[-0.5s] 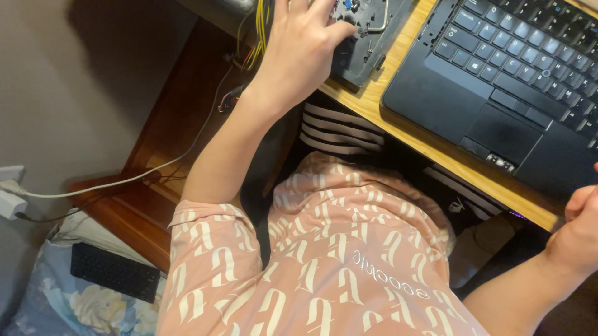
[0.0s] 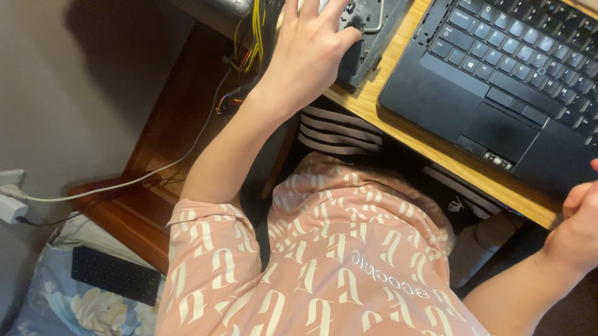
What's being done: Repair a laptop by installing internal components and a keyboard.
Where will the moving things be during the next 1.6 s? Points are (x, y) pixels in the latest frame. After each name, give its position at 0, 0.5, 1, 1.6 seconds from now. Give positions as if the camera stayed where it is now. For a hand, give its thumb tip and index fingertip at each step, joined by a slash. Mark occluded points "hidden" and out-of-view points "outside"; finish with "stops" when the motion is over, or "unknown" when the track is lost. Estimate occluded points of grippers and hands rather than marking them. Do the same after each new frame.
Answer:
left hand: (330, 41)/(345, 37) (349, 44)/(350, 33) (343, 38)/(341, 39) (407, 62)/(411, 57)
right hand: outside/(592, 167) (597, 186)/(587, 168) (589, 179)/(579, 169) (573, 189)/(584, 162)

